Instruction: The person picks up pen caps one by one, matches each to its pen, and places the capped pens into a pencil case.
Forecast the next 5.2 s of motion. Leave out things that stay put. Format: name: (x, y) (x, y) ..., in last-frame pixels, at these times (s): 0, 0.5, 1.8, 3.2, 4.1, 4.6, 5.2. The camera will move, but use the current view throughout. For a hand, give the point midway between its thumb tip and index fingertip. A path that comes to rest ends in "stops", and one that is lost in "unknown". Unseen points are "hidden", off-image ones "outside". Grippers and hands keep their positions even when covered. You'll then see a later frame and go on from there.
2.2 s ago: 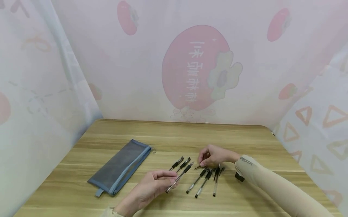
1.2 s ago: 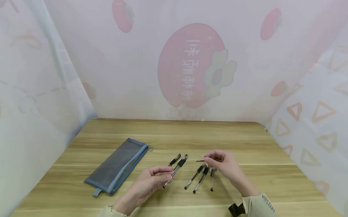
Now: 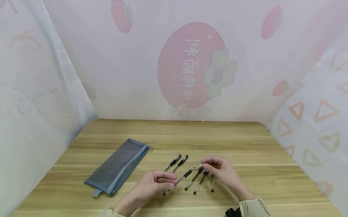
clear gel pen with black grip: (179, 181) (180, 184) (180, 170) stops
left hand: (171, 181) (171, 183) (168, 173) (167, 168) (168, 171) stops

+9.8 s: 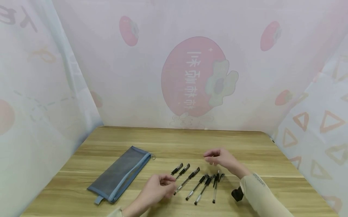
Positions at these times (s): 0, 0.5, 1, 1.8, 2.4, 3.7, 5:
clear gel pen with black grip: (196, 187) (196, 187) (196, 187) (196, 187) (197, 186) (186, 179) (171, 182)
left hand: (173, 183) (182, 184) (189, 181) (194, 183) (193, 186) (180, 177) (163, 180)
right hand: (200, 157) (209, 165) (211, 168) (212, 169) (212, 169) (212, 167) (204, 177)

